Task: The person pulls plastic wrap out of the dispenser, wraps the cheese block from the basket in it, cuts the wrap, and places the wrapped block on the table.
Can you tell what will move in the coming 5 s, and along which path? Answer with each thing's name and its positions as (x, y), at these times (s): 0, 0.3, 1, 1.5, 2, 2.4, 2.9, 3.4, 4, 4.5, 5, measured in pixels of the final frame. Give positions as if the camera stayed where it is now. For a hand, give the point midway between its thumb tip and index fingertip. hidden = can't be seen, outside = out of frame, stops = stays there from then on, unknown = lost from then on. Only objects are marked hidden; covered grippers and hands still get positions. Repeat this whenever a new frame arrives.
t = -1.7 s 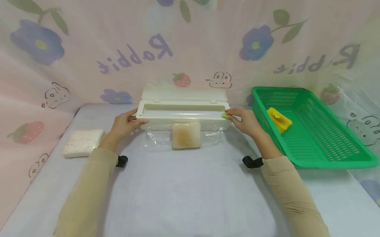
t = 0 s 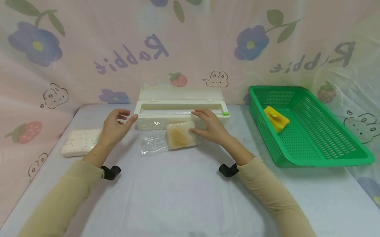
white speckled block in plastic wrap: (181, 135) (182, 135) (182, 135) (183, 135) (184, 142) (183, 151) (183, 156) stops
left hand: (134, 114) (144, 128) (172, 150) (175, 146) (171, 142) (172, 141) (175, 137) (175, 138) (179, 137) (180, 140) (178, 137)
right hand: (192, 121) (187, 122) (182, 125) (185, 129) (188, 133) (189, 142) (191, 145) (190, 145) (188, 141) (188, 141) (190, 138)

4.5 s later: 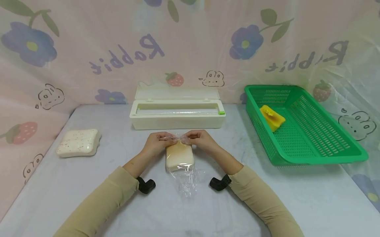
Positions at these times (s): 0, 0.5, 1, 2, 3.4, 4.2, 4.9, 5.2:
left hand: (177, 140) (174, 137) (178, 147) (172, 154) (179, 156) (176, 151) (177, 152) (181, 159)
right hand: (185, 140) (186, 137) (189, 143) (194, 153) (186, 156) (188, 151) (187, 155) (192, 142)

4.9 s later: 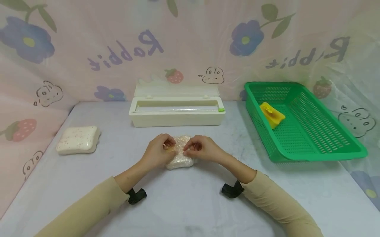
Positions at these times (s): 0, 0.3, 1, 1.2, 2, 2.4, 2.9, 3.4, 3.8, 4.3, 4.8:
white speckled block in plastic wrap: (179, 153) (179, 152) (180, 149) (182, 146) (175, 142) (172, 140) (163, 141) (147, 141) (135, 139) (122, 139) (120, 139)
left hand: (177, 150) (181, 156) (182, 158) (179, 151) (162, 136) (158, 132) (151, 135) (133, 135) (120, 133) (108, 133) (104, 132)
right hand: (187, 152) (192, 139) (189, 142) (189, 142) (188, 136) (186, 134) (177, 135) (161, 137) (149, 135) (138, 135) (136, 136)

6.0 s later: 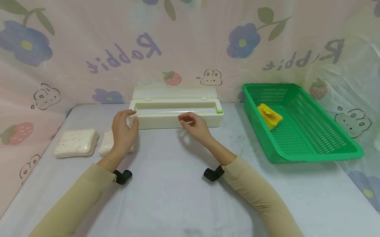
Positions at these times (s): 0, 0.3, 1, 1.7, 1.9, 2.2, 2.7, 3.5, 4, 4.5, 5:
clear plastic wrap sheet: (176, 111) (176, 111) (176, 111) (179, 112) (179, 111) (179, 111) (179, 109) (180, 107) (180, 105) (180, 104) (180, 101)
left hand: (137, 115) (144, 111) (149, 114) (148, 114) (148, 113) (148, 111) (145, 108) (143, 102) (141, 98) (138, 94) (136, 88)
right hand: (181, 120) (195, 113) (210, 111) (212, 113) (212, 112) (212, 109) (214, 105) (218, 99) (220, 95) (223, 90) (227, 84)

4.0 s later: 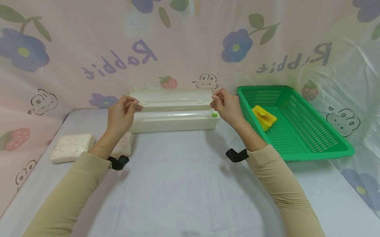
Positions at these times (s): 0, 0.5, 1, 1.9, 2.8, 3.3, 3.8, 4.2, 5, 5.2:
clear plastic wrap sheet: (176, 107) (176, 106) (176, 103) (175, 97) (176, 87) (174, 83) (174, 88) (175, 96) (176, 115) (178, 127)
left hand: (138, 101) (135, 97) (133, 92) (126, 77) (115, 56) (108, 50) (112, 64) (109, 77) (122, 114) (130, 128)
right hand: (215, 97) (218, 92) (221, 86) (227, 72) (239, 54) (243, 49) (245, 59) (243, 74) (238, 114) (233, 129)

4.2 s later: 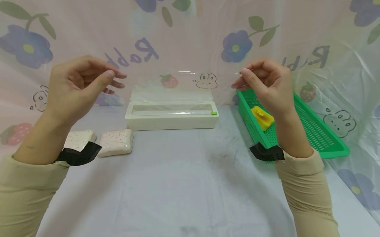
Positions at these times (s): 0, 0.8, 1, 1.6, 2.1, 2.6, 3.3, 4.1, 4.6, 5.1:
clear plastic wrap sheet: (178, 92) (178, 112) (179, 124) (179, 139) (178, 148) (177, 155) (176, 160) stops
left hand: (114, 72) (125, 110) (132, 124) (140, 149) (142, 176) (140, 188) (141, 158) (137, 127) stops
right hand: (244, 73) (238, 112) (234, 126) (226, 151) (225, 168) (225, 177) (220, 164) (234, 133) (259, 104) (266, 113)

